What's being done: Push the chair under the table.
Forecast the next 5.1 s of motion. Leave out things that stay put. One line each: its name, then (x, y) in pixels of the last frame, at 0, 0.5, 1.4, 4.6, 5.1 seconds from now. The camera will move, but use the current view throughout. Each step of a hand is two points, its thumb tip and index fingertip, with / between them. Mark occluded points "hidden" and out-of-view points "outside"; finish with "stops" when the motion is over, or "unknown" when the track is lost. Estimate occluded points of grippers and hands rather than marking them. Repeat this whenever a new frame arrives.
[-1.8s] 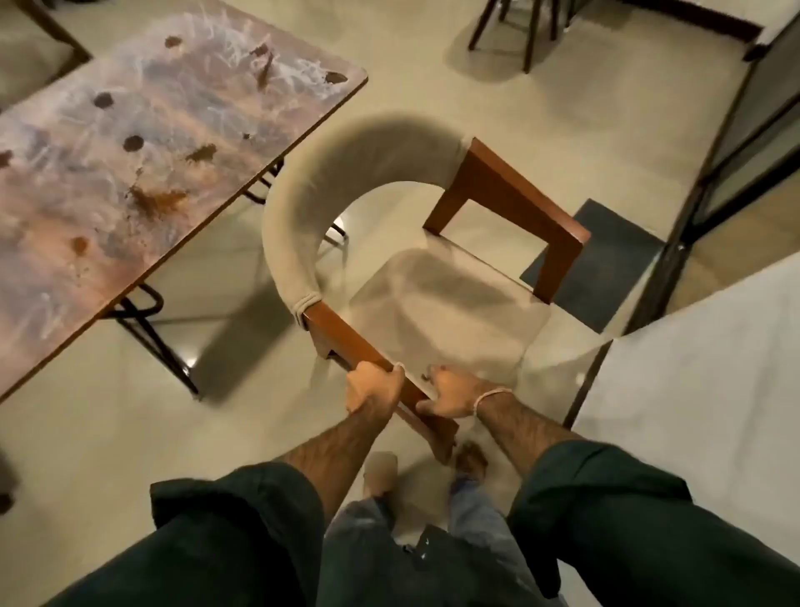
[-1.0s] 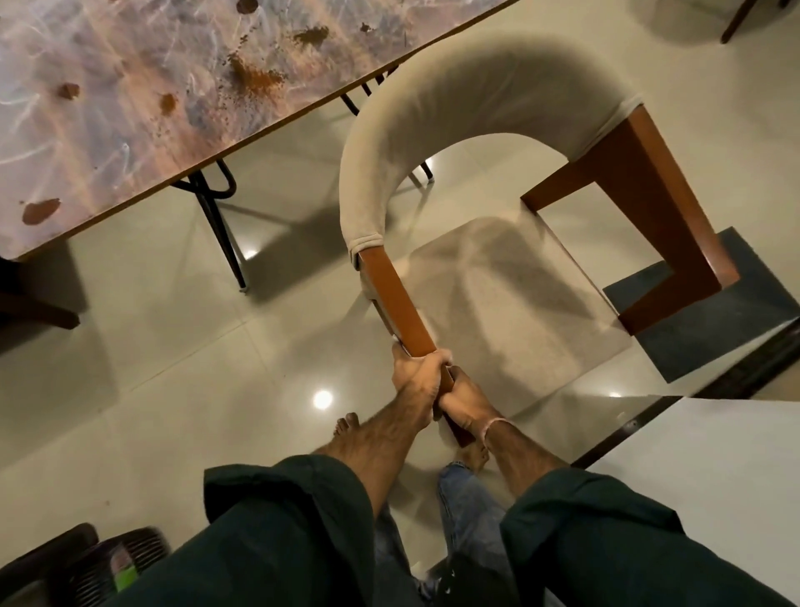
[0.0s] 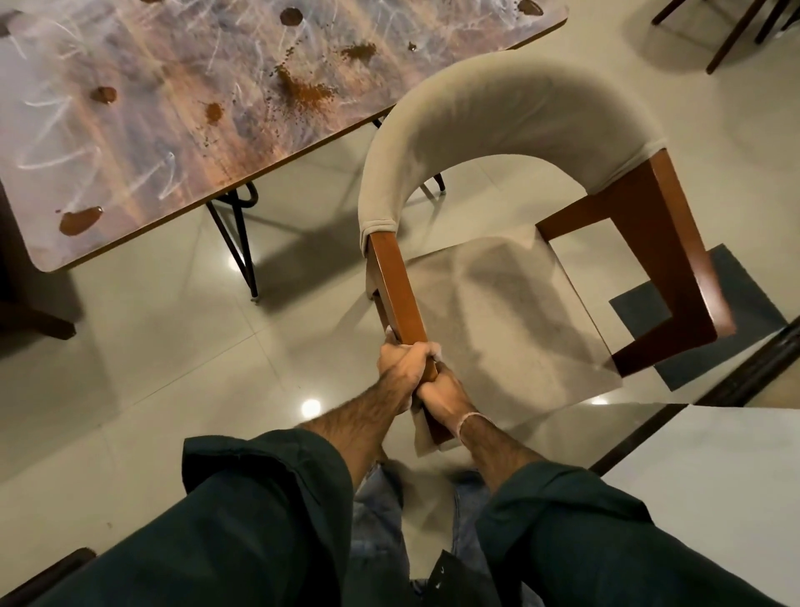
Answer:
wooden armchair with beige padding: (506, 282) (460, 266) (451, 257) (490, 362) (490, 391)
left hand: (439, 357)/(422, 345) (378, 330)/(370, 317) (355, 303)/(338, 289) unknown
right hand: (413, 392)/(413, 378) (351, 357)/(353, 347) (322, 341)/(338, 327) (647, 489)/(613, 474) (622, 535)/(589, 510)

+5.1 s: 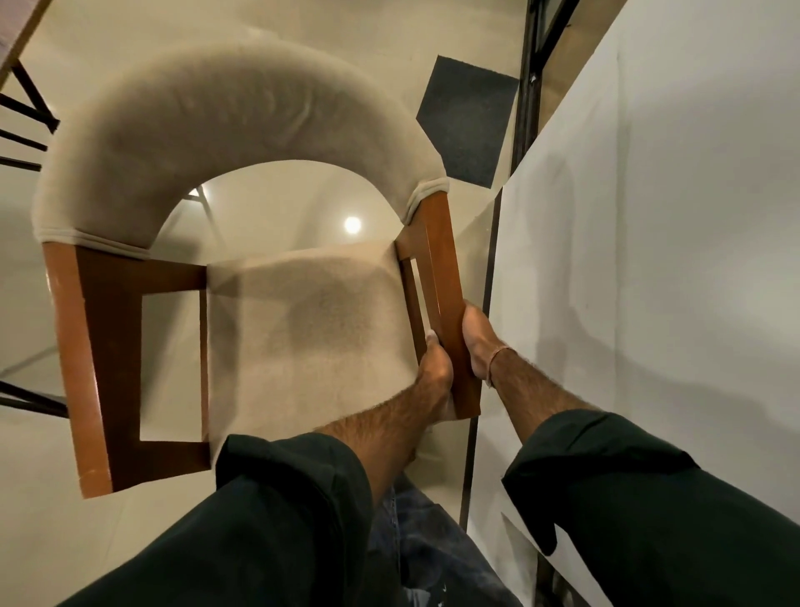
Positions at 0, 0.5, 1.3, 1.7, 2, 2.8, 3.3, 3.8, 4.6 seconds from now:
wooden armchair with beige padding: (294, 294) (287, 295) (221, 343) (210, 332) (189, 315) (170, 240) (199, 236) (170, 249) (256, 247)
right hand: (465, 302)/(439, 308) (470, 294)/(464, 304) (36, 426)/(97, 404) (45, 411)/(85, 391) (29, 400)/(65, 374) outside/(30, 251) (2, 245)/(83, 223) (276, 293)/(294, 285) (320, 334)/(365, 317)

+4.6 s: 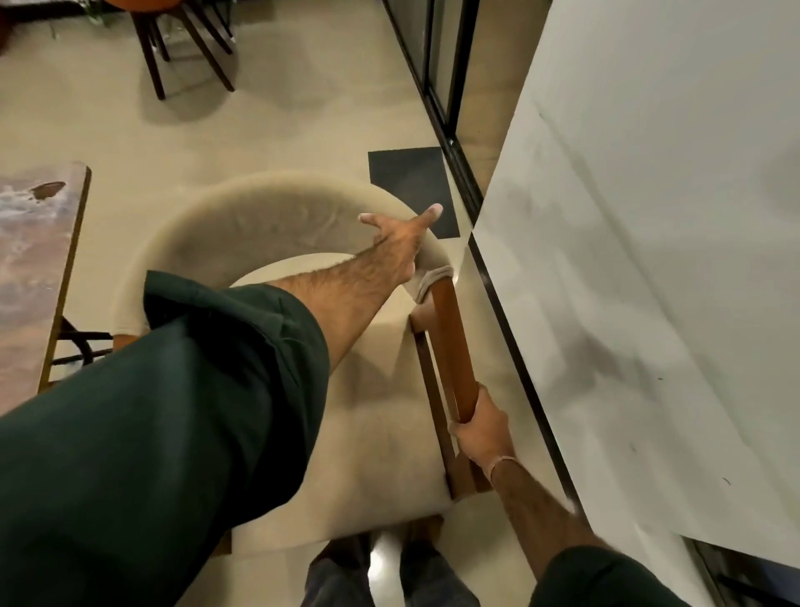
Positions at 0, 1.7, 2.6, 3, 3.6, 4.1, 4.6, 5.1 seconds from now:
wooden armchair with beige padding: (350, 369) (394, 338) (350, 358) (329, 371) (308, 375) (270, 360) (257, 342) (271, 329)
left hand: (442, 205)/(360, 219) (482, 235)/(424, 195) (237, 379)/(219, 349) (197, 455)/(175, 435) (170, 424)/(151, 402) (127, 352)/(117, 333) (117, 339)/(107, 321) (279, 375)/(269, 362)
right hand: (443, 421)/(468, 389) (480, 423)/(495, 399) (473, 436)/(502, 415) (469, 462)/(508, 453) (427, 475)/(470, 466) (351, 471)/(389, 465) (324, 474)/(361, 468) (415, 334)/(421, 282)

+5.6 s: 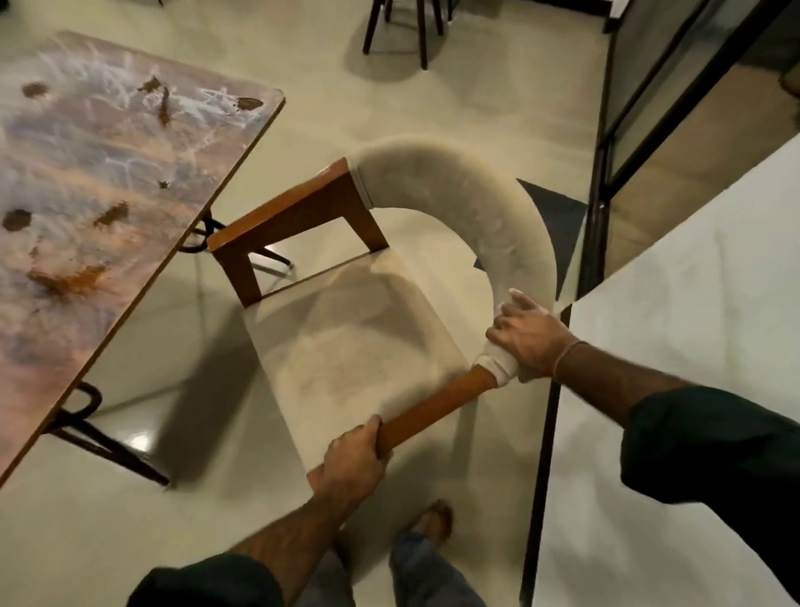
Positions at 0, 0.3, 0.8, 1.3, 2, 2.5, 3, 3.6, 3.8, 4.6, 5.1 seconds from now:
wooden armchair with beige padding: (381, 325) (387, 333) (420, 370) (451, 403) (430, 387) (397, 361) (390, 336) (393, 344) (393, 344) (426, 331) (454, 320)
left hand: (393, 448)/(386, 428) (397, 452)/(377, 438) (410, 508)/(395, 481) (409, 530)/(397, 498) (338, 524)/(340, 499) (280, 460)/(282, 444) (242, 415)/(251, 395) (292, 427)/(294, 427) (334, 422)/(361, 426) (391, 422)/(361, 442) (481, 388)/(448, 383)
right hand: (520, 374)/(493, 337) (508, 373)/(504, 350) (557, 456)/(554, 436) (570, 529)/(567, 487) (399, 518)/(393, 492) (331, 466)/(333, 444) (285, 421)/(294, 398) (349, 430)/(364, 412) (437, 394)/(445, 379) (542, 303)/(546, 308) (559, 316)/(546, 320)

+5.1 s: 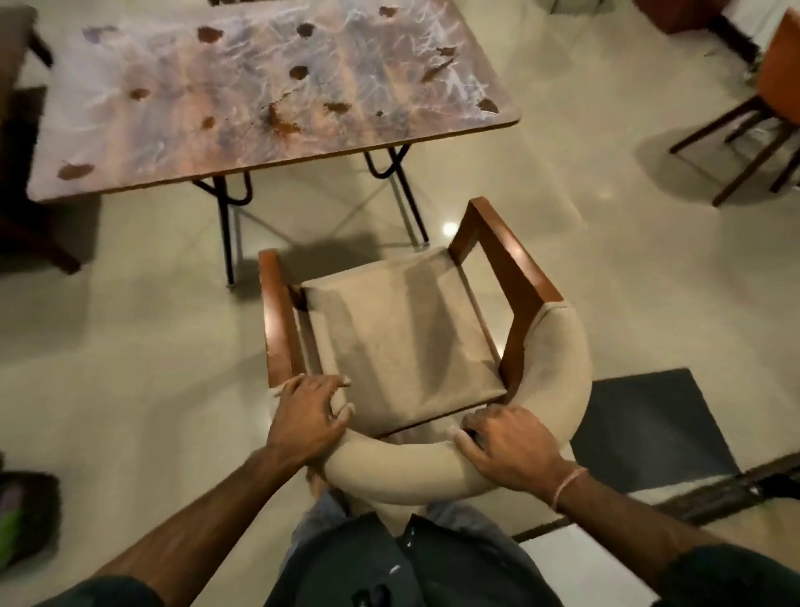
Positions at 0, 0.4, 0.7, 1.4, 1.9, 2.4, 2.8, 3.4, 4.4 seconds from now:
wooden armchair with beige padding: (410, 357) (430, 354) (430, 354) (414, 355) (404, 355) (396, 347) (382, 341) (340, 322) (342, 337)
left hand: (354, 405)/(350, 381) (458, 506)/(431, 442) (440, 498)/(428, 444) (422, 499)/(403, 449) (291, 361)/(252, 335) (280, 326)/(251, 319) (264, 325)/(237, 319) (217, 299)/(191, 294) (361, 459)/(338, 407)
right hand: (452, 430)/(460, 432) (531, 483)/(502, 420) (524, 472)/(501, 426) (501, 477)/(476, 432) (502, 300)/(510, 266) (495, 279)/(517, 265) (482, 274)/(503, 262) (437, 259)/(455, 248) (384, 455)/(383, 401)

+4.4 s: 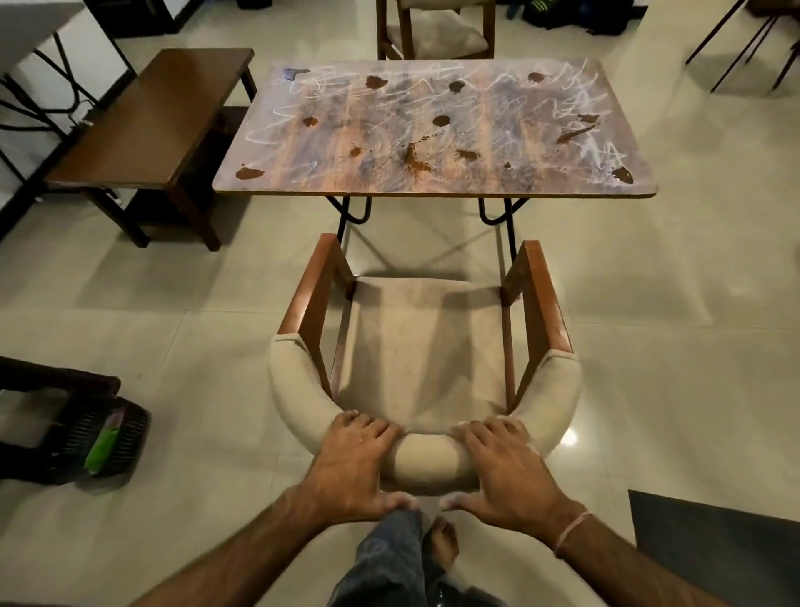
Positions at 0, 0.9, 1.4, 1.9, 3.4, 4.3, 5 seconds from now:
wooden armchair with beige padding: (425, 365) (433, 334) (431, 305) (430, 294) (426, 297) stops
left hand: (420, 492)/(407, 433) (414, 425)/(419, 390) (411, 387)/(414, 357) (416, 371)/(419, 342) (405, 369)/(408, 342) (402, 377)/(408, 348) (406, 383)/(410, 350)
right hand: (443, 497)/(453, 441) (476, 435)/(464, 400) (463, 381)/(453, 353) (468, 367)/(458, 337) (445, 368)/(437, 334) (445, 380)/(437, 345) (442, 377)/(435, 344)

